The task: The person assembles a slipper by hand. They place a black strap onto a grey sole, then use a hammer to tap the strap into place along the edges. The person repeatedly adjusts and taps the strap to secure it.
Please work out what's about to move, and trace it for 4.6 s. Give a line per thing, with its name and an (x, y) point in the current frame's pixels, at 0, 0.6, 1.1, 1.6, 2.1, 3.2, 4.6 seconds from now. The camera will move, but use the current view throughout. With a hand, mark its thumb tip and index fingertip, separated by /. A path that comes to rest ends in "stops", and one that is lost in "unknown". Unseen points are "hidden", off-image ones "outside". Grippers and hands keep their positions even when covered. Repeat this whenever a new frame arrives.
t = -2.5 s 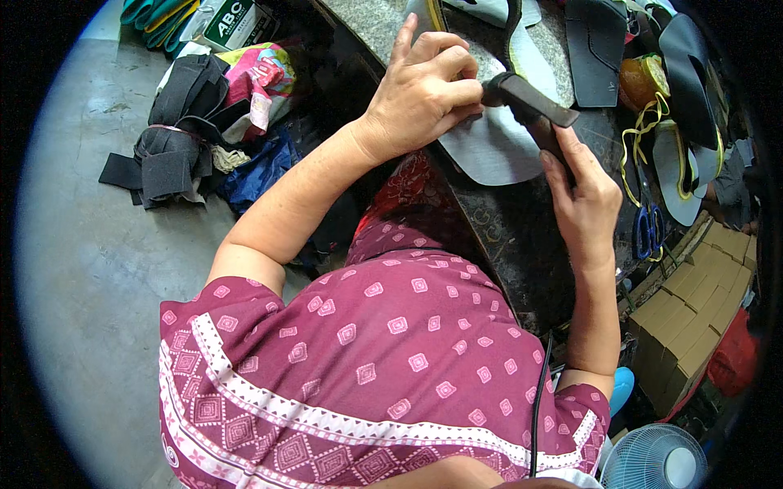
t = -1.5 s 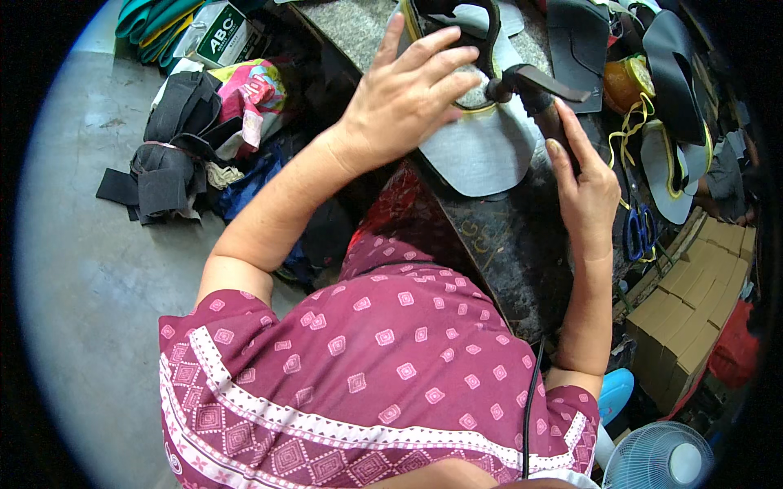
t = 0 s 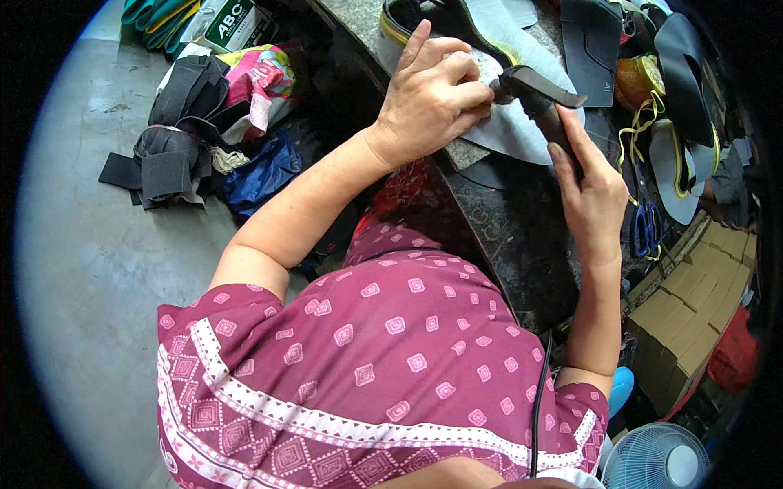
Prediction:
cobbler's hammer: (546, 116) (572, 102) (543, 124) (559, 108) (547, 96) (586, 106) (544, 109)
black and grey shoe upper with yellow trim: (489, 79) (490, 74) (496, 71) (492, 61) (479, 60) (482, 67) (471, 70)
left hand: (483, 109)/(486, 95) (482, 106)/(475, 99) (481, 105)/(475, 94) (491, 89)/(480, 78) (475, 106)/(480, 92) (476, 104)/(474, 96) (453, 113)/(463, 101)
right hand: (563, 144)/(571, 101) (565, 139)/(573, 96) (549, 152)/(557, 113) (569, 137)/(576, 95) (558, 123)/(562, 83) (581, 138)/(597, 93) (557, 135)/(561, 94)

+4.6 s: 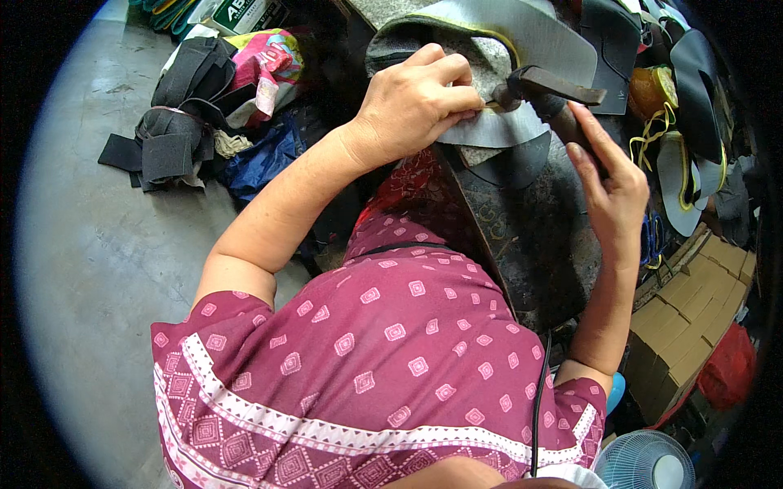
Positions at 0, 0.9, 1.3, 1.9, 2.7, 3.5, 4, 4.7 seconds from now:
cobbler's hammer: (558, 117) (541, 128) (536, 133) (574, 105) (616, 119) (596, 109) (531, 131) (639, 113)
black and grey shoe upper with yellow trim: (487, 71) (488, 72) (487, 73) (482, 74) (493, 75) (486, 73) (484, 72) (573, 173)
left hand: (466, 114)/(476, 103) (461, 118)/(458, 105) (462, 119)/(463, 101) (448, 115)/(444, 100) (450, 115)/(445, 102) (450, 118)/(450, 99) (455, 115)/(455, 87) (515, 216)/(543, 174)
right hand: (569, 144)/(577, 104) (560, 153)/(567, 111) (549, 158)/(559, 116) (556, 149)/(572, 105) (610, 158)/(631, 123) (587, 146)/(604, 110) (541, 158)/(553, 121) (611, 173)/(606, 129)

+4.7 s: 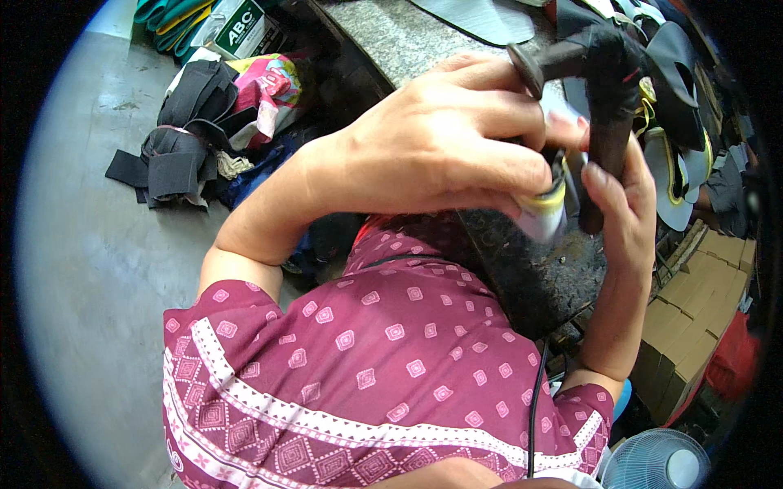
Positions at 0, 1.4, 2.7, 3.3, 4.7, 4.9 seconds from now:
cobbler's hammer: (611, 110) (598, 86) (585, 101) (564, 118) (576, 119) (621, 100)
black and grey shoe upper with yellow trim: (548, 171) (522, 131) (513, 138) (501, 137) (513, 141) (519, 143)
left hand: (498, 216)/(519, 174) (476, 108)/(487, 101) (503, 103)/(507, 97) (491, 101)/(494, 88) (487, 117)/(494, 111) (487, 117)/(493, 113)
right hand: (589, 169)/(582, 130) (585, 111)/(602, 86) (580, 129)/(588, 91) (567, 144)/(577, 108) (584, 141)/(596, 101) (597, 135)/(614, 98)

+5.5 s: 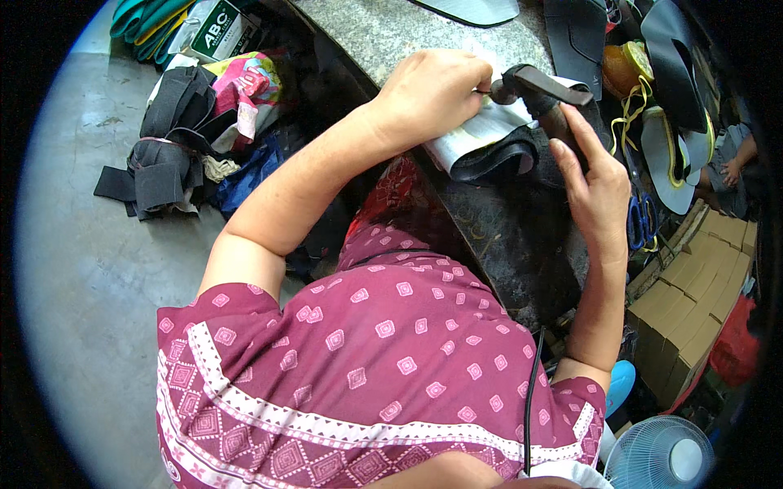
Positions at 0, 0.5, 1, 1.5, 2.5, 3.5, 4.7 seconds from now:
cobbler's hammer: (549, 117) (559, 114) (562, 90) (547, 94) (536, 101) (527, 103) (647, 135)
black and grey shoe upper with yellow trim: (495, 132) (511, 116) (512, 119) (510, 119) (509, 124) (504, 132) (530, 126)
left hand: (478, 94)/(482, 83) (474, 85)/(476, 71) (474, 91)/(477, 86) (462, 93)/(466, 82) (471, 111)/(461, 96) (477, 138)/(450, 117) (462, 100)/(429, 98)
right hand: (554, 140)/(564, 101) (567, 142)/(575, 103) (572, 115)/(582, 72) (550, 123)/(560, 84) (541, 128)/(548, 88) (537, 124)/(540, 83) (635, 161)/(652, 140)

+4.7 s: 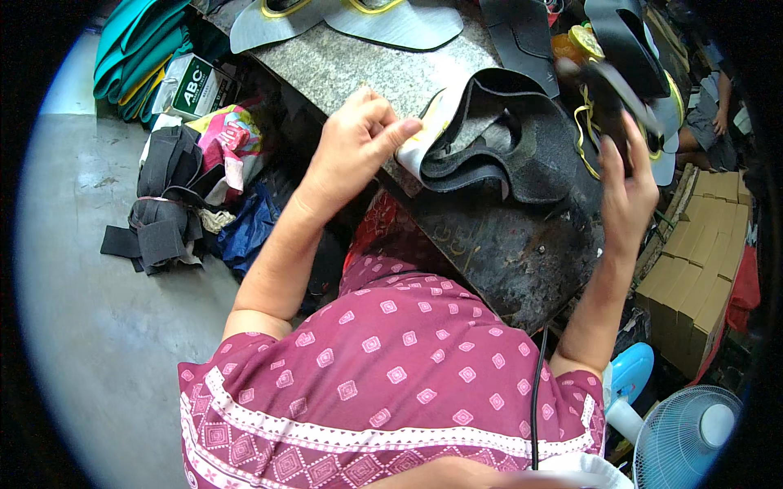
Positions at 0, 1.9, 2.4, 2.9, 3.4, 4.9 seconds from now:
cobbler's hammer: (609, 116) (615, 208) stops
black and grey shoe upper with yellow trim: (489, 137) (475, 82) (495, 77) (498, 89) (495, 94) (452, 70)
left hand: (419, 127)/(391, 130) (368, 69)/(397, 64) (398, 90)/(360, 54) (438, 64)/(435, 57) (436, 30)/(469, 35) (430, 123)/(421, 101)
right hand: (602, 145)/(616, 119) (576, 116)/(520, 78) (549, 111)/(535, 102) (515, 128)/(518, 88) (555, 102)/(525, 75) (497, 114)/(498, 110)

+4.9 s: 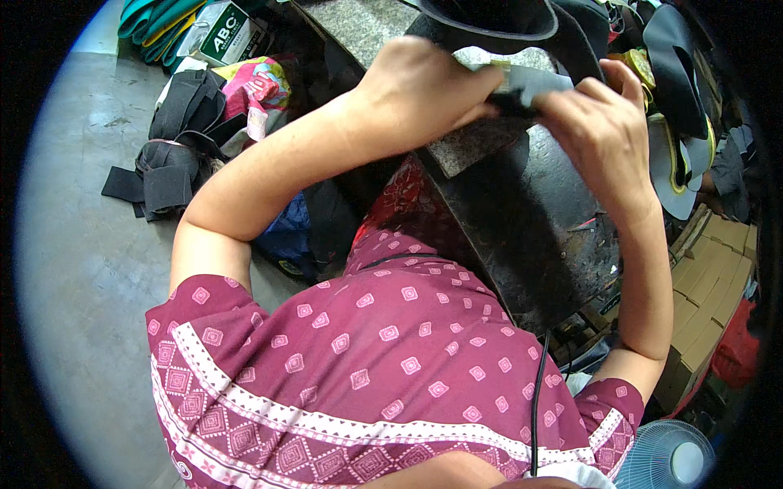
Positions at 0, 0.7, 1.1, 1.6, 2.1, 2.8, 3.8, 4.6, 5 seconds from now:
black and grey shoe upper with yellow trim: (514, 61) (526, 54) (522, 56) (503, 66) (503, 65) (470, 68) (451, 63) (485, 66) (477, 115)
left hand: (481, 108)/(476, 84) (484, 83)/(475, 64) (480, 79)/(467, 58) (472, 92)/(468, 73) (473, 81)/(452, 51) (450, 91)/(444, 70) (435, 101)/(422, 70) (467, 66)/(476, 35) (477, 174)/(489, 135)
right hand: (549, 114)/(551, 111) (516, 119)/(501, 104) (503, 128)/(499, 119) (528, 136)/(526, 125) (516, 140)/(504, 122) (523, 140)/(505, 121) (493, 125)/(486, 104) (528, 114)/(532, 102) (523, 160)/(530, 147)

